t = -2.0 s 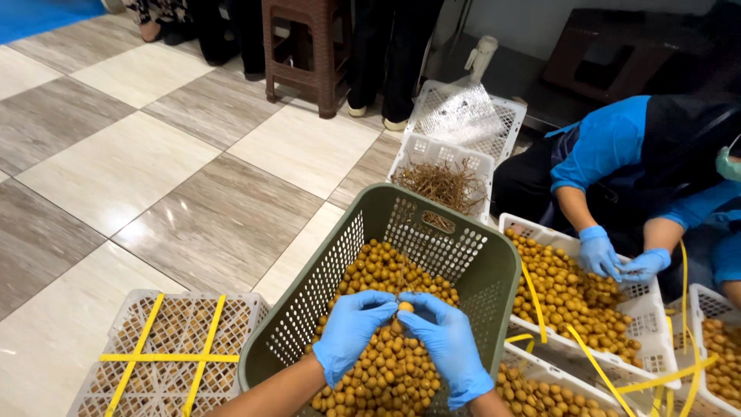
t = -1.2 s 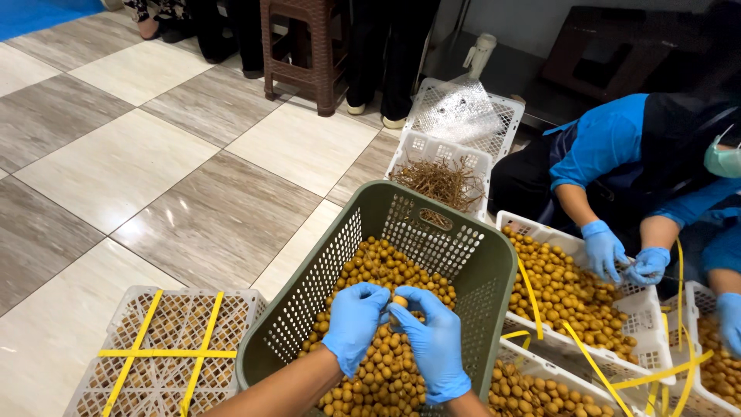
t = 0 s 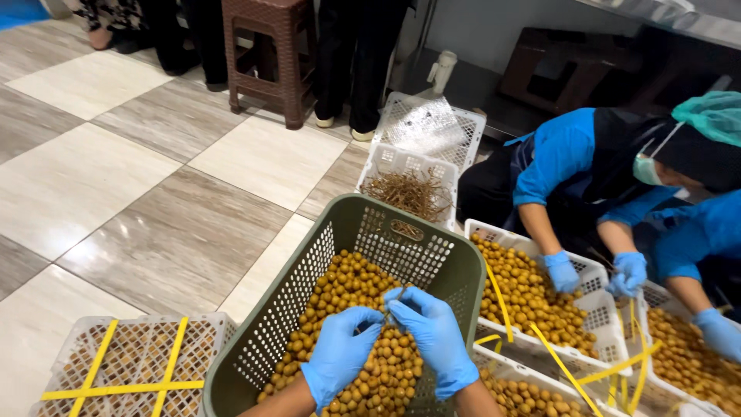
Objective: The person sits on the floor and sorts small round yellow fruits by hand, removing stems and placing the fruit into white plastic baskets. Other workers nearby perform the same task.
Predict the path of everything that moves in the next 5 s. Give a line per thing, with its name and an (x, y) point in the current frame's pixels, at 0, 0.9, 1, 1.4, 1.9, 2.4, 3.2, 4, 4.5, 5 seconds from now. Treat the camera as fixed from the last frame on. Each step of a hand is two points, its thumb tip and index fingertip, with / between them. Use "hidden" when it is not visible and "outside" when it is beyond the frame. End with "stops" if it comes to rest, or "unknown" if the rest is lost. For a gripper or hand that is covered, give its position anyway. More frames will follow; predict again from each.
left hand: (379, 325)/(381, 319) (333, 329)/(331, 318) (329, 332)/(327, 321) (339, 339)/(336, 324) (346, 340)/(343, 322) (352, 337)/(348, 316) (349, 337)/(344, 319) (374, 343)/(369, 318) (374, 345)/(367, 316) (393, 346)/(389, 326)
right hand: (392, 301)/(387, 294) outside outside (474, 407)/(474, 384) (468, 391)/(467, 380) (485, 405)/(482, 405) (466, 392)/(466, 380) (463, 414)/(462, 395) (471, 413)/(466, 391) (536, 362)/(517, 363)

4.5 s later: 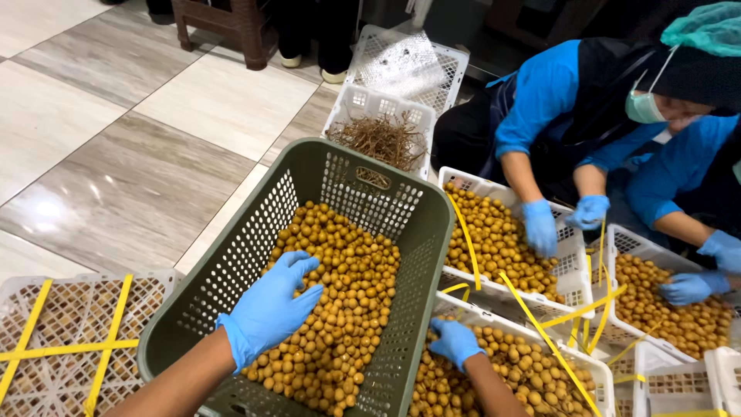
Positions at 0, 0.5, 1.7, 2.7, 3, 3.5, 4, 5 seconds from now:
small longan sprig: hidden (486, 310) (347, 345) (334, 339) (339, 335) (340, 312) hidden hidden
left hand: (321, 288)/(316, 258) (342, 288)/(340, 268) (338, 348)/(345, 341) (321, 325)/(326, 322) (323, 333)/(325, 328) (332, 315)/(344, 317) (342, 300)/(350, 286) (357, 303)/(363, 286)
right hand: (436, 343)/(432, 323) (497, 296)/(479, 298) (346, 360)/(352, 325) (348, 352)/(352, 328) (362, 346)/(360, 325) (346, 322)/(343, 308) (442, 121)/(447, 79) (416, 364)/(431, 336)

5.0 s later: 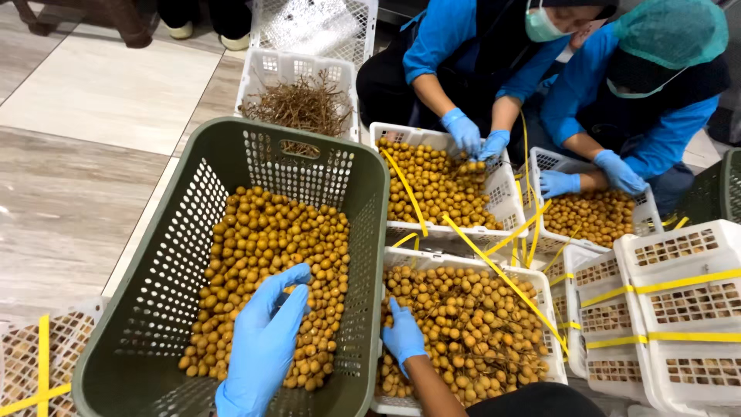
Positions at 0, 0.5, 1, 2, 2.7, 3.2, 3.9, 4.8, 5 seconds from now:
small longan sprig: hidden hidden hidden (280, 297) (274, 277) (285, 269) (281, 282) stops
left hand: (302, 293)/(306, 273) (314, 302)/(317, 279) (326, 299)/(323, 276) (282, 281)/(297, 282) (268, 264)/(279, 269) (263, 264)/(270, 265) (270, 271)/(275, 282) (269, 272)/(278, 279) (269, 274)/(278, 276)
right hand: (386, 326)/(395, 296) (444, 307)/(446, 307) (476, 348)/(482, 354) (296, 310)/(281, 277) (284, 274)/(283, 256) (300, 264)/(314, 253) (285, 280)/(281, 258) (283, 288)/(276, 267) (295, 277)/(284, 264)

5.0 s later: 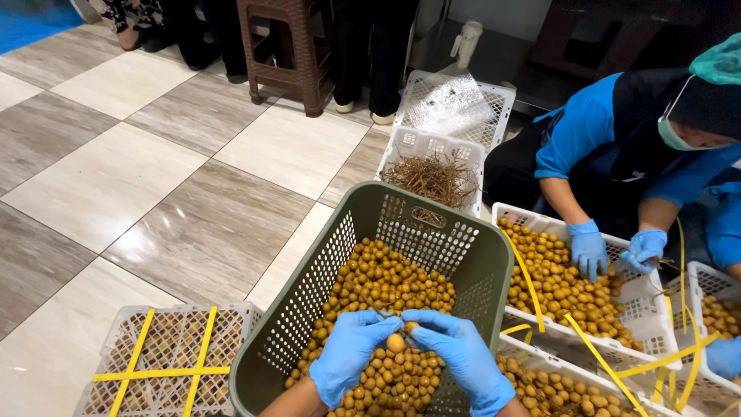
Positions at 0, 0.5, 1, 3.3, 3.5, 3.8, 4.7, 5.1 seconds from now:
small longan sprig: (399, 336) (394, 321) (410, 331) hidden hidden hidden hidden hidden
left hand: (394, 321)/(400, 326) (383, 313)/(388, 308) (383, 307)/(389, 321) unknown
right hand: (417, 331)/(407, 316) (399, 324)/(401, 320) (419, 348)/(408, 324) (568, 409)/(582, 385) (568, 411)/(574, 389) outside/(574, 405) outside outside

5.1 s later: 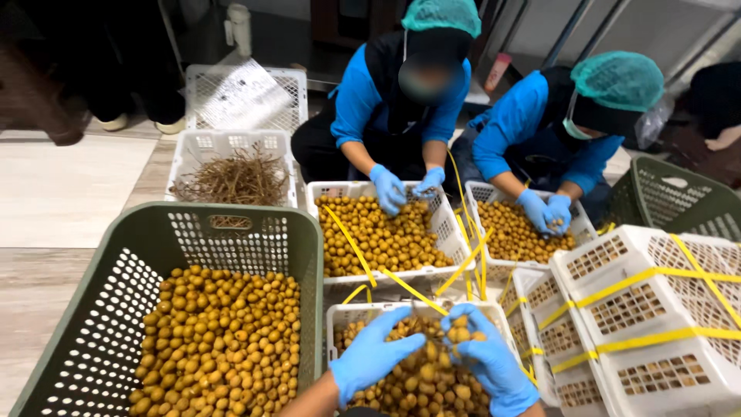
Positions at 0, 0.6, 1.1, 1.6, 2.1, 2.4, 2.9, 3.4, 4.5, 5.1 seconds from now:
large longan bunch: (445, 353) (376, 330) (173, 344) (173, 381) (180, 380) (171, 401) (156, 416) outside (162, 397) (144, 402)
left hand: (420, 342)/(408, 313) (361, 292)/(354, 307) (90, 294)/(120, 320) (154, 362)/(145, 388) (183, 362)/(187, 362) (168, 350)/(170, 358) (170, 352)/(170, 348) (176, 359)/(176, 367) (118, 312)/(148, 332) (83, 310)/(137, 326)
right hand: (461, 347)/(454, 317) (420, 284)/(393, 294) (254, 284)/(225, 295) (225, 312)/(201, 309) (225, 313)/(202, 312) (229, 305)/(214, 299) (180, 358)/(184, 318) (186, 353)/(179, 338) (196, 188)/(202, 163) (190, 407)/(170, 375)

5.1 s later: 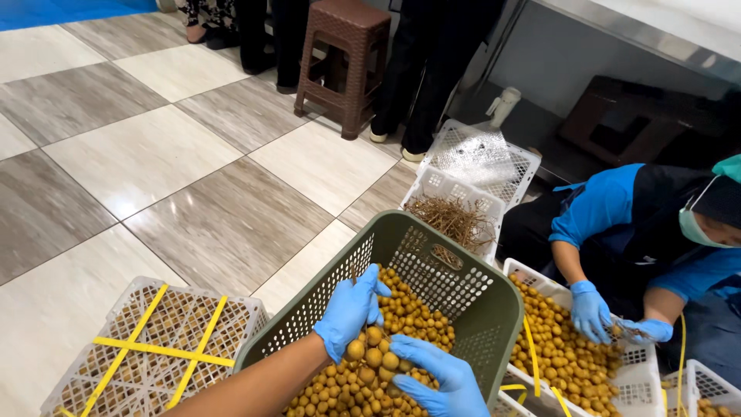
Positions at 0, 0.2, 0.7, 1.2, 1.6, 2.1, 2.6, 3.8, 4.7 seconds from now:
large longan bunch: (375, 353) (383, 352) (386, 349) (385, 349) (384, 347) (392, 366) (388, 370) (383, 377) (400, 356)
left hand: (372, 267)/(385, 296) (370, 266)/(384, 294) (373, 266)/(385, 295) (371, 261)/(384, 292) (362, 260)/(379, 287) (418, 330)/(417, 333) (409, 337)/(404, 346) (413, 339)/(410, 344) (410, 296)/(411, 299)
right hand: (398, 381)/(395, 347) (405, 368)/(408, 335) (405, 353)/(413, 334) (425, 367)/(410, 325) (393, 366)/(407, 325) (431, 336)/(427, 319) (419, 337)/(426, 324) (421, 341)/(421, 323) (425, 340)/(429, 332)

